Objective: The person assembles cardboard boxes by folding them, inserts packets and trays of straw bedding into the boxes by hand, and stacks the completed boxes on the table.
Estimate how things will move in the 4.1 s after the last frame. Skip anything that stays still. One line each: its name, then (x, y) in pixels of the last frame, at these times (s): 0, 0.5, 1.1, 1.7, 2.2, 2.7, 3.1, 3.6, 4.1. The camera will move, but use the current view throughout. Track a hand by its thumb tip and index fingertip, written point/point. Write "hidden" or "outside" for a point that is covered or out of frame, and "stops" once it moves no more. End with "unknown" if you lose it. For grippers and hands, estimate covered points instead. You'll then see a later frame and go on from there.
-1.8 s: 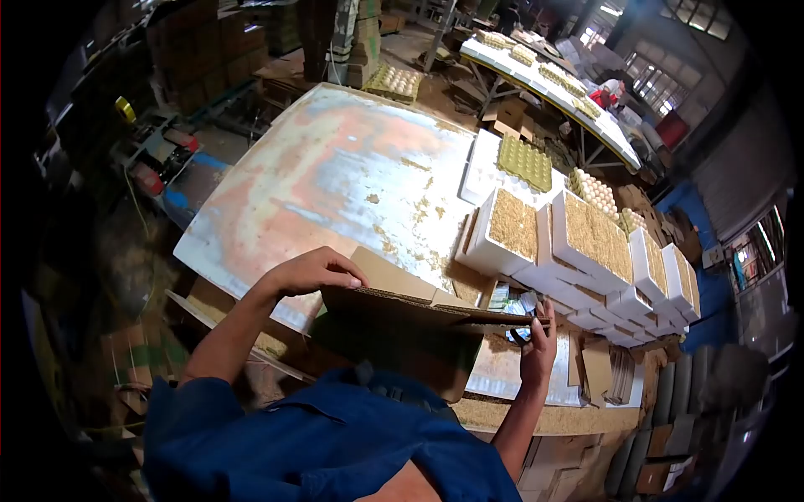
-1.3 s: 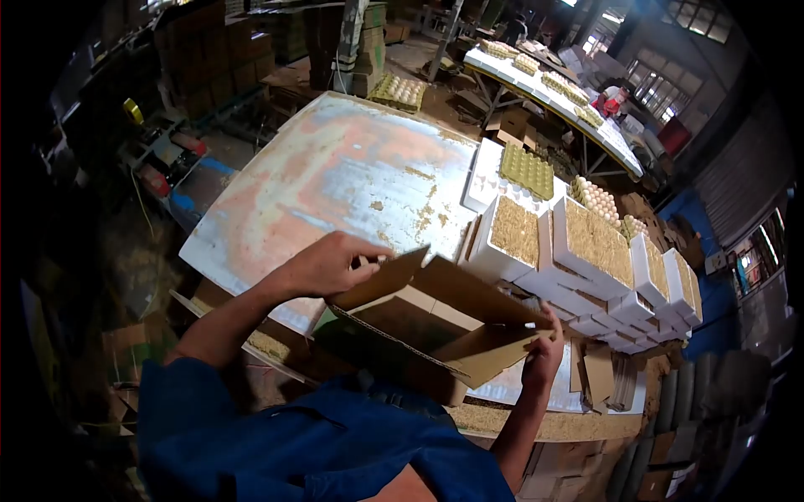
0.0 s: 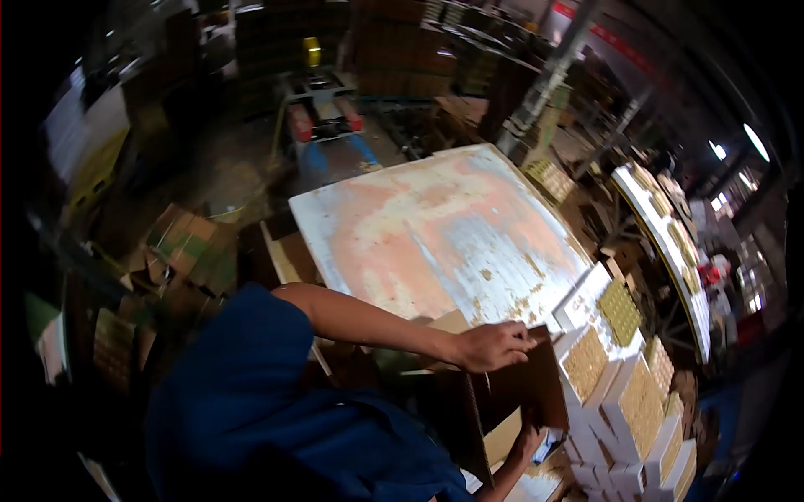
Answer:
brown and green cardboard box: (496, 408) (494, 391) (492, 397) (484, 399) (472, 400) (496, 412) (471, 406) (490, 405) (478, 405)
left hand: (521, 361)/(534, 346) (498, 383)/(499, 377) (468, 383)/(487, 363) (471, 375)/(489, 319) (471, 382)/(493, 357) (503, 360)/(514, 357) (444, 326)/(436, 347) (468, 349)/(467, 371) (472, 355)/(473, 343)
right hand: (532, 408)/(543, 400) (518, 405)/(532, 397) (520, 404)/(533, 393) (551, 405)/(556, 393) (500, 465)/(516, 453) (521, 457)/(528, 454) (468, 470)/(501, 448) (570, 399)/(564, 416) (545, 398)/(538, 401)

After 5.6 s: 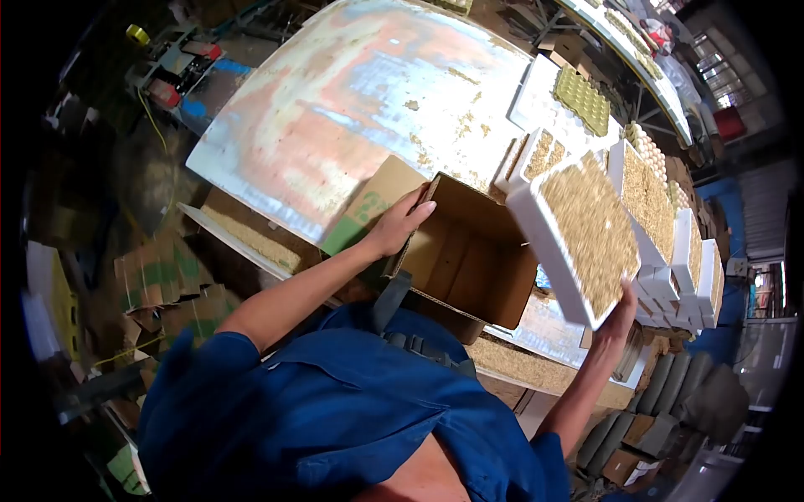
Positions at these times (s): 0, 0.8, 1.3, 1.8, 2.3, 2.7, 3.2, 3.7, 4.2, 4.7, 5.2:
brown and green cardboard box: (467, 255) (453, 285) (464, 269) (472, 252) (471, 253) (477, 262) (477, 262) (477, 262) (485, 258) (481, 272) (477, 261)
white foam tray of straw bedding: (582, 236) (493, 242) (482, 264) (467, 255) (468, 267) (468, 267) (468, 267) (468, 267) (468, 267) (468, 267) hidden
cardboard divider sheet: (611, 339) (611, 339) (611, 339) (611, 339) (611, 339) (611, 339) (609, 333) (616, 330) (627, 278) (468, 240) (471, 261)
left hand: (432, 204)/(430, 184) (441, 181)/(450, 179) (450, 241)/(445, 187) (433, 239)/(429, 187) (423, 231)/(426, 189) (410, 295)/(406, 239) (361, 344)/(359, 287) (424, 307)/(460, 268) (416, 288)/(438, 273) (427, 304)/(441, 275) (458, 289)/(471, 261)
right hand: (621, 278)/(612, 262) (555, 261)/(547, 255) (535, 268)/(533, 267) (514, 263)/(514, 268) (511, 266)/(508, 266) (591, 332)/(612, 331) (588, 344)/(601, 344) (611, 340)/(612, 339) (668, 296)/(668, 284) (499, 205)/(495, 197) (524, 264)/(528, 243)

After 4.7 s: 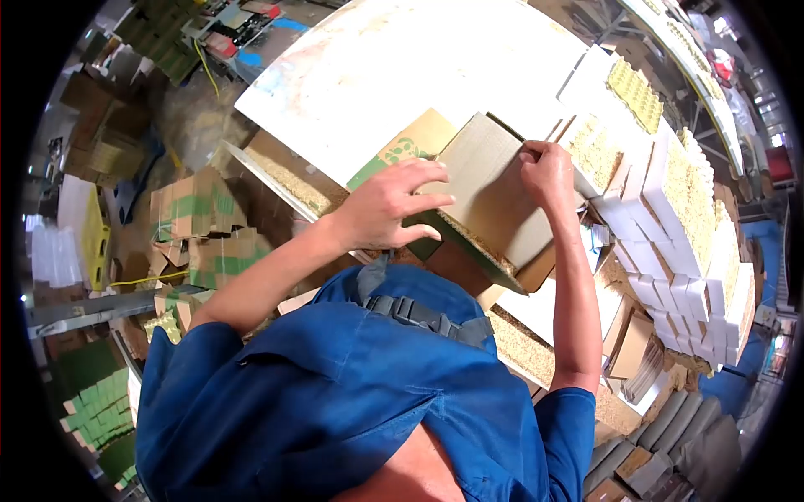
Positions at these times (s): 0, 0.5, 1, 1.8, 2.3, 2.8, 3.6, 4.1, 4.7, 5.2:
brown and green cardboard box: (496, 207) (498, 208) (501, 214) (502, 212) (500, 210) (507, 211) (490, 206) (473, 171) (406, 55) (398, 52)
brown and green cardboard box: (404, 148) (404, 148) (404, 148) (404, 148) (404, 148) (404, 148) (404, 148) (404, 148) (404, 148) (439, 184)
cardboard divider sheet: (492, 188) (478, 204) (472, 206) (463, 205) (463, 207) (479, 211) (396, 47) stops
small colorful packet: hidden hidden hidden (595, 239) (599, 236) (590, 211) (368, 42) stops
left hand: (434, 234)/(452, 201) (474, 235)/(493, 211) (464, 240)/(511, 218) (470, 239)/(511, 216) (471, 239)/(510, 213) (481, 229)/(507, 204) (458, 195)/(475, 156) (426, 153)/(435, 127) (391, 169)/(389, 144) (400, 164)/(396, 134)
right hand: (528, 153)/(525, 147) (547, 216)/(553, 191) (585, 255)/(594, 250) (593, 244)/(598, 246) (610, 245)/(612, 247) (625, 225)/(625, 219) (507, 243)/(520, 237) (525, 218)/(518, 220) (435, 73)/(439, 76) (538, 202)/(558, 193)

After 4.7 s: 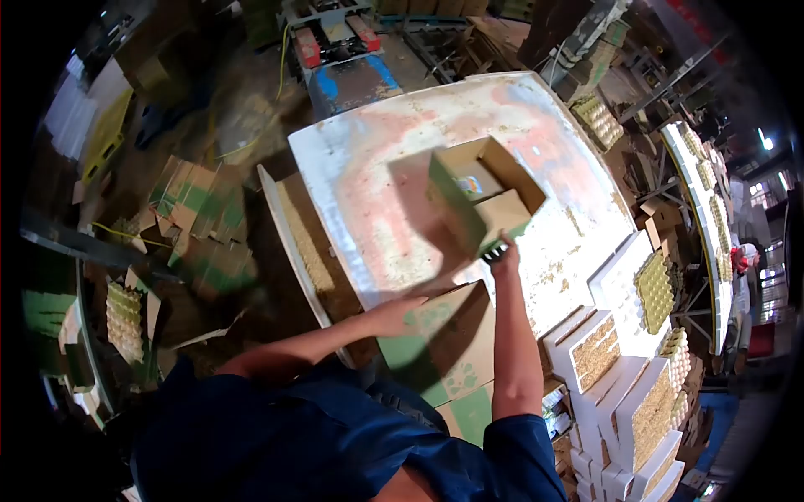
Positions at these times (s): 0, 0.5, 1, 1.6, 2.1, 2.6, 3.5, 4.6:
brown and green cardboard box: (446, 364) (456, 365) (484, 394) (453, 438) (450, 443) (456, 444) (487, 427) (467, 418)
left hand: (420, 331)/(428, 300) (429, 329)/(439, 293) (440, 329)/(453, 308) (454, 376)/(459, 372) (441, 412)/(451, 405) (473, 395)/(492, 388) (428, 442)/(474, 410) (470, 388)/(502, 360)
right hand: (500, 232)/(501, 233) (528, 393)/(547, 390) (552, 436)/(578, 444) (579, 456)/(588, 451) (565, 465)/(579, 456) (552, 478)/(576, 464) (521, 417)/(541, 413) (452, 462)/(505, 448)

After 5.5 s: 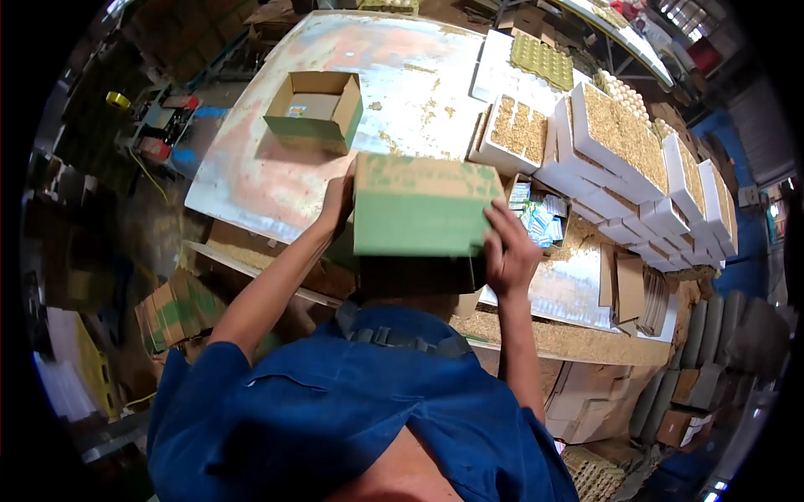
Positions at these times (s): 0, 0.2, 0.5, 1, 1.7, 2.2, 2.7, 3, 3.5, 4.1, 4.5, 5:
brown and green cardboard box: (425, 220) (443, 226) (428, 228) (428, 225) (427, 226) (423, 230) (401, 263) (392, 271) (443, 230) (452, 229) (458, 233) (460, 230)
white foam tray of straw bedding with exposed ridges: (516, 132) (516, 132) (516, 132) (518, 133) (513, 124) (525, 173) (444, 217) (429, 221) (441, 227) (445, 237) (435, 234) (435, 234)
left hand: (355, 170)/(366, 194) (376, 189)/(385, 202) (384, 195)/(383, 192) (385, 203)/(371, 187) (381, 209)/(379, 194) (381, 201)/(381, 183) (373, 186)/(386, 185) (371, 190)/(381, 192) (439, 254)/(465, 206) (431, 278)/(465, 229) (438, 279)/(459, 226) (445, 276)/(452, 223)
right hand: (486, 230)/(491, 212) (494, 160)/(508, 185) (486, 161)/(498, 186) (522, 144)/(513, 152) (534, 147)/(518, 145) (581, 206)/(563, 195) (518, 220)/(512, 226) (493, 212)/(500, 238) (481, 246)/(500, 216) (599, 273)/(617, 267) (619, 293)/(637, 295) (632, 282)/(642, 290)

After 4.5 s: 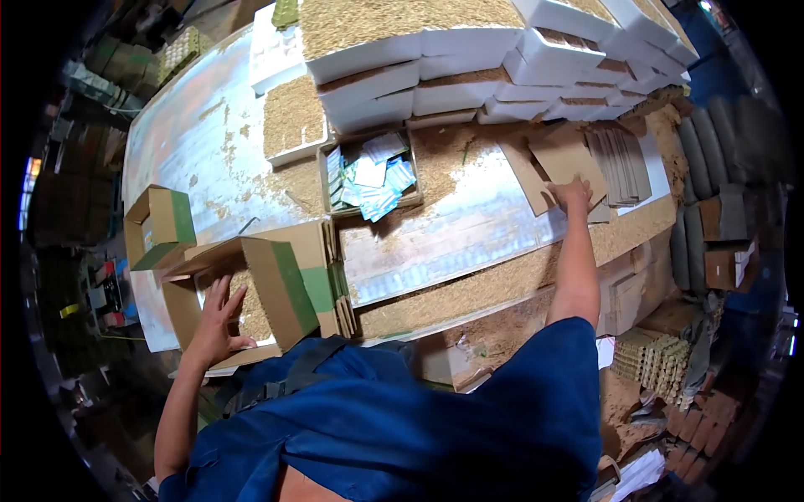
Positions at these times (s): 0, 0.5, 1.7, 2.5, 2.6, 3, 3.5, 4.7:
brown and green cardboard box: (239, 301) (244, 293) (232, 308) (194, 337) (200, 353) (194, 336) (204, 321) (218, 303)
cardboard divider sheet: (568, 163) (561, 169) (477, 201) (214, 287) (181, 325) (217, 300) (212, 310) (231, 301)
loose bunch of cardboard sheets: (543, 178) (539, 178) (512, 212) (457, 219) stops
left hand: (256, 349)/(243, 289) (263, 340)/(244, 284) (261, 346)/(244, 289) (169, 335)/(153, 314) (164, 329)/(151, 305) (179, 337)/(160, 310) (192, 320)/(182, 296) (219, 314)/(219, 296)
right hand: (554, 188)/(583, 174) (570, 159)/(593, 159) (452, 226)/(470, 202) (216, 319)/(209, 315) (200, 352)/(186, 349) (246, 352)/(239, 350) (223, 305)/(199, 279) (357, 194)/(364, 169)

